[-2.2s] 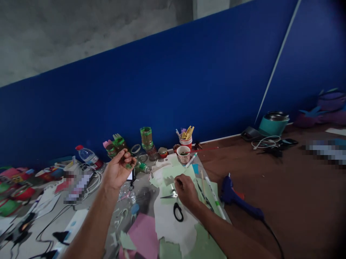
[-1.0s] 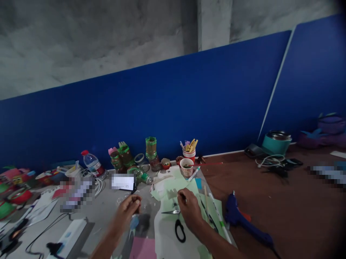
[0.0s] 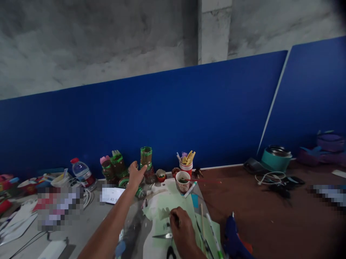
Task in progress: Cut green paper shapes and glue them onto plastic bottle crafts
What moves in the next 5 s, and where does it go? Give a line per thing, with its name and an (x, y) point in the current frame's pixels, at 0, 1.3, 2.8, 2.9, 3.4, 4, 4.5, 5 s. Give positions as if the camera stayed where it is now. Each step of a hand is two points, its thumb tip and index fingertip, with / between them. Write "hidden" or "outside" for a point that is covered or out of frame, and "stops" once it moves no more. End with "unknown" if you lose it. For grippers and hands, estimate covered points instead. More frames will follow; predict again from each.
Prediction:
green plastic bottle craft: (146, 158) (153, 223) (148, 232) (146, 229) (151, 232) (152, 230) (152, 232) (150, 233)
blue hot glue gun: (235, 241) (235, 241) (235, 241) (235, 241) (235, 241) (234, 238) (260, 240) (179, 214)
light green paper cutout: (164, 213) (170, 210) (168, 214) (168, 214) (171, 208) hidden hidden hidden
left hand: (145, 165)/(137, 161) (155, 219)/(156, 206) (141, 222)/(154, 216) (139, 220)/(153, 214) (147, 219)/(157, 216) (148, 219)/(160, 213) (148, 219)/(159, 215) (147, 221)/(157, 219)
right hand: (173, 215)/(171, 219) (176, 212)/(175, 215) (175, 216)/(174, 219) (176, 216)/(174, 219) (176, 210)/(173, 208) (243, 250)/(239, 229) (257, 251)/(255, 247) (172, 232)/(171, 223)

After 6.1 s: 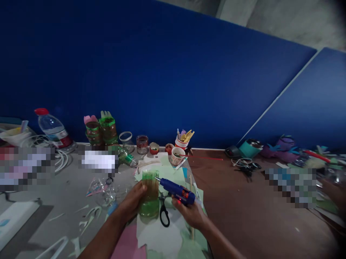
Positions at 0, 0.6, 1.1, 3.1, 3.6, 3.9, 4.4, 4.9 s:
green plastic bottle craft: (150, 194) (150, 195) (149, 194) (145, 188) (144, 188) (142, 186) (141, 187) (146, 191)
blue hot glue gun: (177, 191) (176, 191) (178, 188) hidden (222, 214) stops
light green paper cutout: hidden hidden hidden hidden hidden hidden (158, 183) (165, 179)
left hand: (147, 185)/(155, 183) (148, 186)/(155, 183) (146, 185)/(155, 181) (139, 177)/(151, 177) (139, 176)/(149, 177) (136, 175)/(147, 176) (135, 175)/(147, 175) (141, 178)/(152, 179)

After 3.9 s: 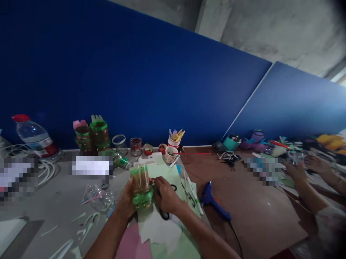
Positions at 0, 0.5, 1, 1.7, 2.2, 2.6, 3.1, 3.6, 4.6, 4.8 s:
green plastic bottle craft: (141, 186) (140, 187) (145, 190) (147, 192) (148, 193) (151, 196) (151, 197) (151, 197) (153, 198) (154, 199)
light green paper cutout: hidden (155, 181) (162, 177) (166, 176) (170, 172) (160, 175) (158, 177) (157, 177) (160, 176) (160, 176)
left hand: (134, 177)/(145, 176) (133, 176)/(145, 175) (139, 178)/(149, 178) (143, 180)/(152, 181) (145, 182)/(154, 183) (149, 185)/(155, 183) (150, 185)/(154, 181) (150, 185)/(153, 181) (151, 186)/(155, 180) (151, 188)/(155, 181)
right hand: (155, 195)/(149, 181) (160, 184)/(156, 181) (166, 175)/(165, 174) (168, 174)/(169, 172) (170, 175)/(171, 174) (165, 178)/(166, 180) (163, 178)/(166, 180) (162, 179)/(164, 179) (159, 181)/(163, 171) (159, 181)/(162, 171)

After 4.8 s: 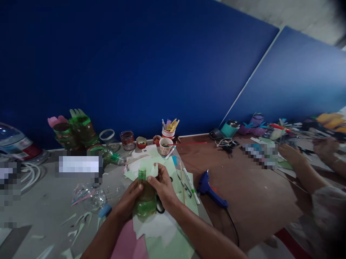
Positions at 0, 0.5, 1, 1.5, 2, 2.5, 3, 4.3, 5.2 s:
green plastic bottle craft: (146, 195) (143, 194) (144, 195) (146, 195) (147, 196) (145, 195) (144, 196) (144, 174) (142, 178)
light green paper cutout: (151, 171) (147, 171) (148, 171) (151, 172) (153, 171) (149, 172) (147, 172) (139, 153) (129, 162)
right hand: (150, 177)/(154, 166) (154, 173)/(153, 167) (156, 174)/(153, 167) (151, 176)/(153, 167) (148, 179)/(154, 166) (153, 174)/(153, 168) (153, 174)/(153, 167) (145, 184)/(151, 169) (155, 175)/(147, 178)

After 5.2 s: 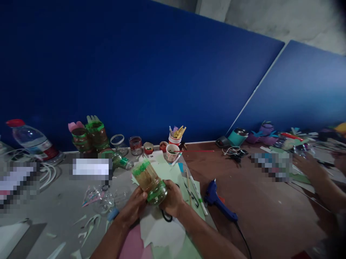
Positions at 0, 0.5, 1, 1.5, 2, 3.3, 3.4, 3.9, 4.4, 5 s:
green plastic bottle craft: (150, 183) (147, 177) (147, 178) (147, 177) (144, 179) (142, 177) stops
black-handled scissors: (166, 212) (166, 212) (166, 212) (166, 212) (166, 212) (165, 204) (165, 202) (163, 194) (163, 197) (166, 200)
light green paper cutout: (138, 166) (141, 156) (143, 156) (141, 158) (135, 159) (142, 163) stops
left hand: (146, 192)/(155, 181) (144, 189)/(150, 172) (148, 192)/(153, 175) (153, 192)/(153, 179) (153, 188)/(148, 177) (141, 186)/(134, 170) (141, 186)/(133, 170) (170, 221)/(181, 218) outside/(185, 246) (164, 206)/(169, 201)
right hand: (162, 181)/(155, 183) (160, 181)/(154, 177) (162, 180)/(149, 181) (160, 183)/(152, 179) (165, 174)/(164, 172) (163, 198)/(159, 191) (162, 201)/(158, 193) (168, 207)/(163, 194) (168, 209)/(162, 192) (167, 215)/(164, 193)

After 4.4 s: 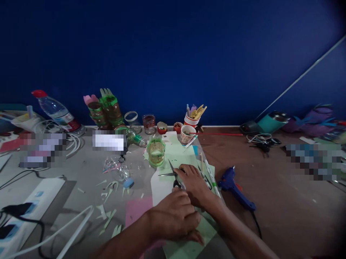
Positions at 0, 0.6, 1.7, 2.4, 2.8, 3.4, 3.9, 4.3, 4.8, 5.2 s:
black-handled scissors: (175, 176) (179, 178) (192, 178) (194, 178) (194, 177) (193, 182) (197, 192) (215, 176) (231, 168) (236, 171)
left hand: (208, 249)/(194, 221) (175, 183)/(182, 180) (175, 182)/(180, 180) (182, 192)/(184, 191) (176, 182)/(178, 180) (173, 178)/(175, 178) (170, 178)/(180, 176) (169, 178)/(175, 174) (177, 179)/(185, 176) (190, 244)/(203, 243)
right hand: (178, 186)/(174, 171) (177, 191)/(176, 172) (190, 180)/(185, 176) (192, 179)/(188, 175) (193, 179)/(188, 174) (192, 182)/(187, 179) (193, 194)/(176, 175) (196, 186)/(184, 171) (201, 170)/(187, 159) (205, 168)/(188, 158)

